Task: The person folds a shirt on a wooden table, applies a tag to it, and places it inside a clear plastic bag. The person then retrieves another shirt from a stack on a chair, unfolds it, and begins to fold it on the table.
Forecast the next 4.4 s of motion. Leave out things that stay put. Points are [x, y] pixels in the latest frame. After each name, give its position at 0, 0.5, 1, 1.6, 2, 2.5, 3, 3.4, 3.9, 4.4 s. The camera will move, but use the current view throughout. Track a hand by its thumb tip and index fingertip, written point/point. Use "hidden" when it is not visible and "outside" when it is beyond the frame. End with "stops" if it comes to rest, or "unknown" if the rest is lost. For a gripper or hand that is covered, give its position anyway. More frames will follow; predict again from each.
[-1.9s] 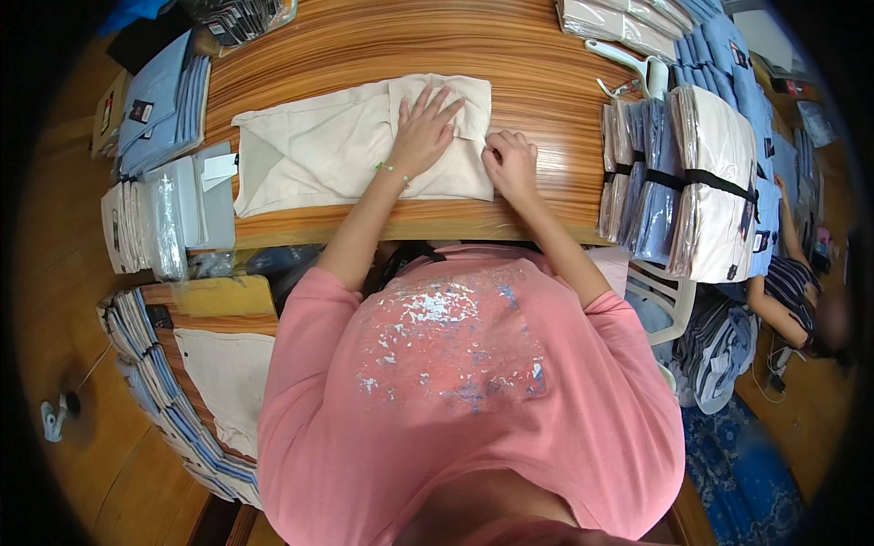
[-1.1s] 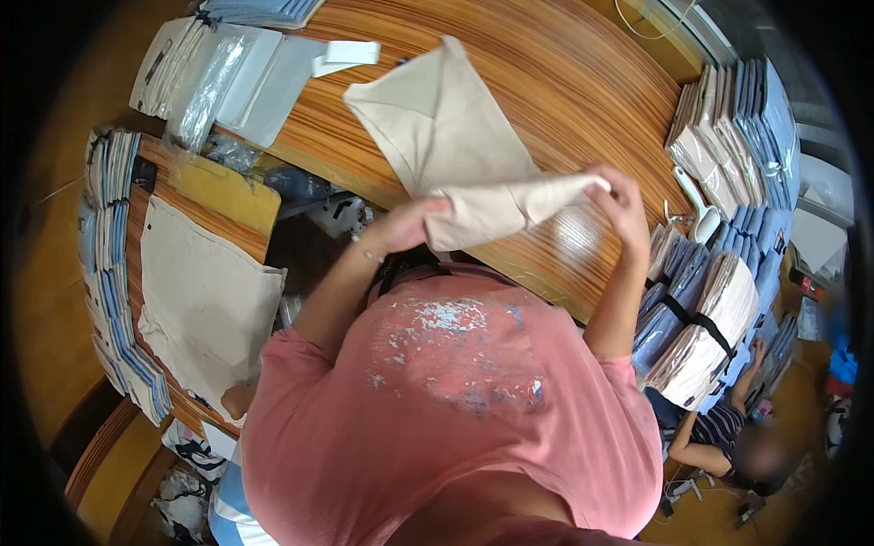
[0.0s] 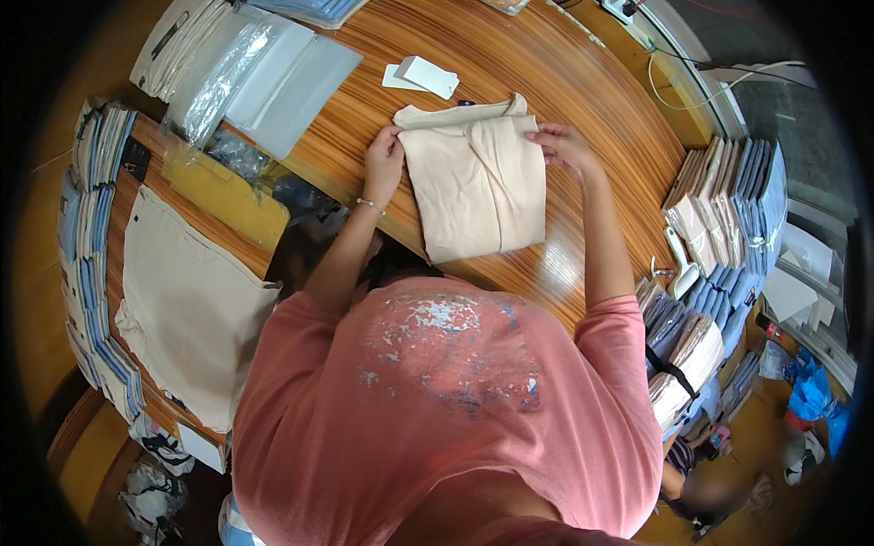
cream shirt: [474, 182] [473, 175] [472, 174] [473, 175] [468, 163] [473, 165] [467, 164] [471, 159] [525, 225] [506, 227]
navy hang tag: [426, 76] [426, 76] [426, 76] [426, 76] [426, 76] [426, 76] [426, 76] [409, 90] [579, 224] [525, 237]
left hand: [407, 143]/[407, 133] [400, 133]/[401, 132] [390, 117]/[394, 125] [421, 143]/[412, 126] [463, 146]/[480, 129] [460, 146]/[480, 125] [412, 130]/[411, 101] [409, 113]/[405, 104] [438, 239]/[447, 253] [430, 232]/[426, 220]
right hand: [526, 131]/[527, 135] [509, 113]/[505, 109] [511, 107]/[508, 102] [505, 107]/[506, 97] [533, 163]/[540, 161] [509, 231]/[514, 227] [522, 154]/[524, 147] [520, 102]/[524, 98] [538, 311]/[537, 300] [510, 302]/[515, 298]

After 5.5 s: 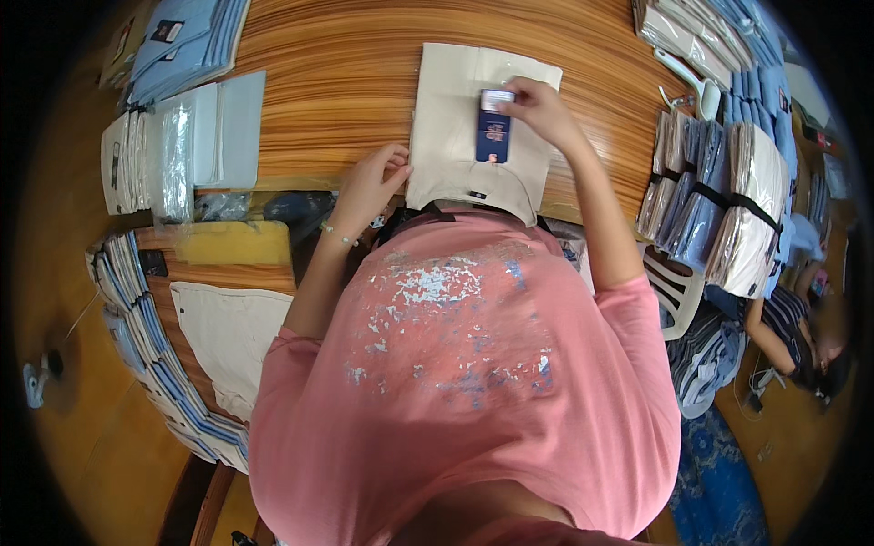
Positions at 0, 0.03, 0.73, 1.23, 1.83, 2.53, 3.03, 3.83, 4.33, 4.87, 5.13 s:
navy hang tag: [493, 126] [501, 127] [521, 125] [496, 141] [514, 118] stops
clear plastic bag: hidden hidden hidden hidden hidden hidden [204, 147] [194, 143] [213, 125] [284, 56] [357, 30]
stack of clear plastic bags: [173, 161] [173, 161] [173, 161] [173, 161] [190, 144] [205, 150] [200, 149] [192, 147] [207, 138] stops
left hand: [409, 168]/[403, 154] [406, 168]/[400, 155] [503, 147]/[496, 114] [251, 149]/[242, 148] [184, 210]/[185, 202] [222, 166]/[211, 167] [206, 165]/[213, 160] [213, 148]/[200, 142] [256, 144]/[233, 125] [239, 159]/[228, 131] [278, 51]/[224, 2]
right hand: [503, 106]/[503, 95] [510, 110]/[509, 102] [530, 105]/[531, 92] [422, 71]/[420, 55] [295, 185]/[290, 175] [230, 108]/[238, 82] [251, 123]/[248, 118] [236, 134]/[240, 137] [280, 93]/[280, 96] outside outside

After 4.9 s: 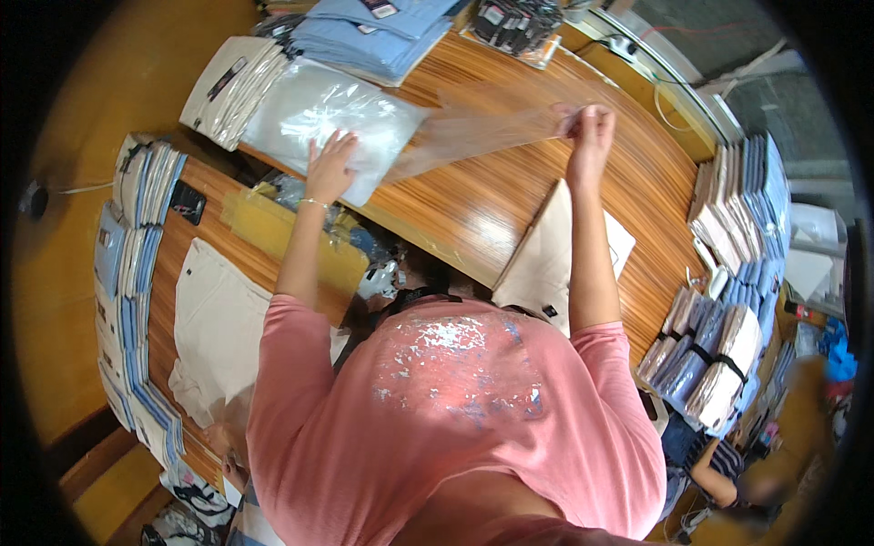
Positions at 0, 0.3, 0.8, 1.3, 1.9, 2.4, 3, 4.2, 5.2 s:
clear plastic bag: [485, 126] [563, 157] [622, 133] [603, 137] [618, 167] [609, 163] [602, 186] [587, 220] [564, 245]
left hand: [349, 171]/[356, 139] [509, 128]/[502, 50] [626, 89]/[618, 82] [550, 104]/[552, 107] [575, 157]/[576, 157] [555, 180]/[551, 177] [544, 204]/[541, 193] [508, 259]/[518, 254] [500, 269]/[497, 262]
right hand: [584, 109]/[579, 113] [644, 128]/[636, 132] [532, 232]/[510, 220] [605, 160]/[601, 157] [642, 227]/[642, 227] [617, 231]/[619, 232] [613, 258]/[617, 262] [592, 310]/[596, 305] [578, 313]/[584, 297]

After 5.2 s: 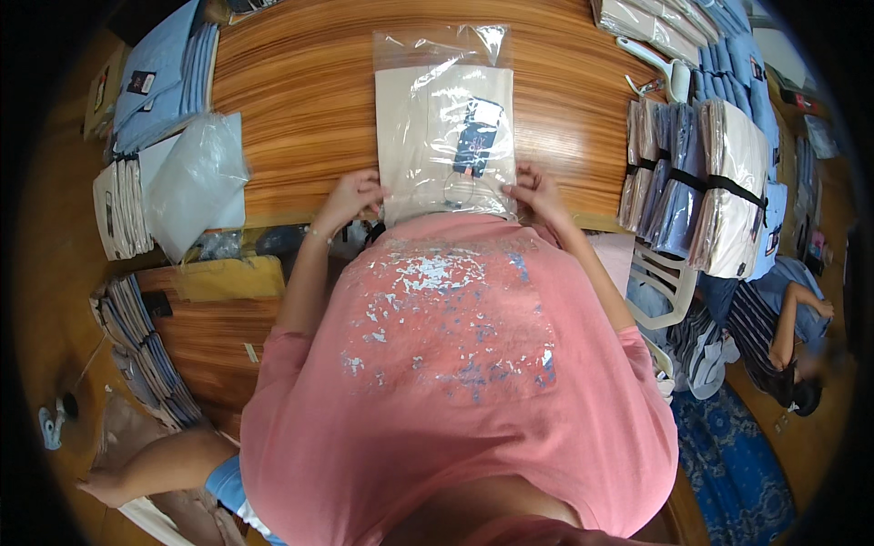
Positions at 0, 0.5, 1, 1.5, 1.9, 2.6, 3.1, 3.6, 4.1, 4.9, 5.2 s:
cream shirt: [447, 145] [459, 67] [444, 62] [445, 68] [462, 51] [469, 55] [469, 47] [468, 56] [459, 68] [455, 50] [459, 46]
navy hang tag: [477, 136] [489, 45] [469, 41] [470, 40] hidden hidden hidden hidden hidden hidden hidden
clear plastic bag: [445, 126] [459, 79] [445, 75] [444, 80] [462, 60] [467, 75] [468, 65] [466, 73] [457, 84] [455, 70] [459, 65]
left hand: [389, 191]/[386, 184] [394, 143]/[391, 134] [452, 148]/[446, 113] [448, 122]/[460, 77] [452, 84]/[461, 78] [460, 154]/[461, 130] [474, 143]/[472, 112] [476, 161]/[471, 126] [437, 175]/[441, 155] [461, 116]/[486, 112] [457, 117]/[486, 107]
right hand: [504, 186]/[506, 164] [519, 143]/[522, 139] [512, 148]/[515, 152] [496, 124]/[491, 106] [503, 101]/[518, 76] [472, 114]/[466, 101] [475, 106]/[469, 91] [474, 115]/[466, 94] [451, 164]/[440, 150] [399, 134]/[396, 129] [400, 138]/[400, 132]

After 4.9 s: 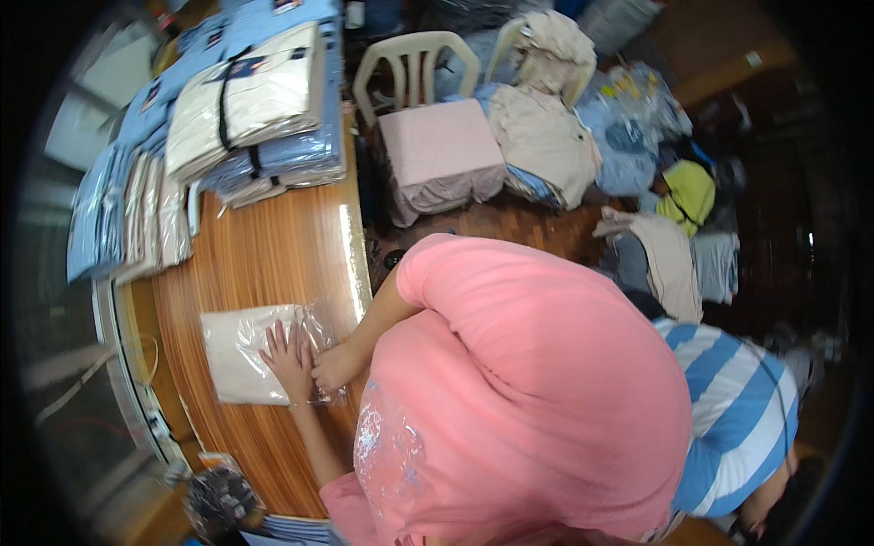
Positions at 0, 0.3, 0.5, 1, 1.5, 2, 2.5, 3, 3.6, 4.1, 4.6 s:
left hand: [301, 343]/[293, 323] [304, 345]/[289, 324] [305, 344]/[290, 324] [317, 345]/[302, 324] [313, 311]/[302, 293] [312, 313]/[297, 294] [342, 395]/[335, 388] [333, 397]/[324, 394] [338, 389]/[327, 389] [295, 402]/[306, 394] [281, 403]/[286, 401]
right hand: [331, 383]/[328, 385] [334, 382]/[329, 382] [341, 389]/[337, 388] [338, 316]/[322, 322] [338, 303]/[330, 305] [361, 307]/[352, 311] [355, 295]/[352, 300] [314, 295]/[307, 307] [327, 299]/[317, 303] [274, 302]/[278, 296] [266, 305]/[267, 298]

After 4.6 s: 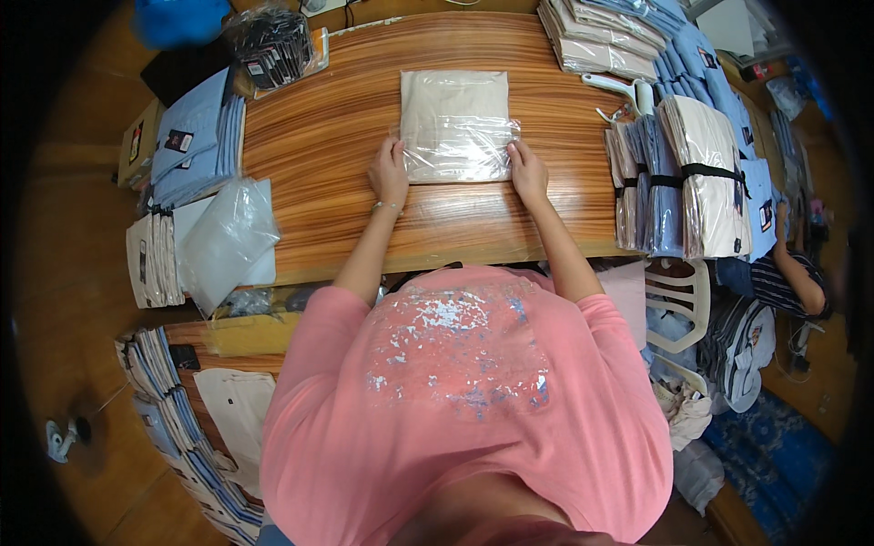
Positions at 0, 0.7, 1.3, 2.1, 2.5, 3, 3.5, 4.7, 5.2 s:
cream shirt: [456, 127] [456, 126] [457, 124] [454, 102] [455, 134] [455, 133] [454, 138] [166, 134] [131, 143]
navy hang tag: hidden hidden hidden [428, 122] [430, 128] [431, 135] [432, 140] [170, 181] [122, 168]
clear plastic bag: [456, 127] [456, 126] [457, 124] [454, 102] [455, 134] [455, 133] [454, 138] [166, 134] [131, 143]
left hand: [399, 141]/[398, 145] [410, 139]/[399, 139] [409, 141]/[400, 121] [395, 43]/[385, 47] [448, 89]/[443, 78] [448, 91]/[446, 79] [426, 92]/[411, 74] [150, 203]/[147, 191] [109, 186]/[110, 182]
right hand: [510, 145]/[511, 145] [510, 147]/[515, 144] [509, 155]/[510, 130] [503, 49]/[506, 37] [457, 82]/[456, 66] [454, 87]/[450, 76] [467, 81]/[472, 62] [314, 93]/[310, 72] [326, 162]/[321, 139]

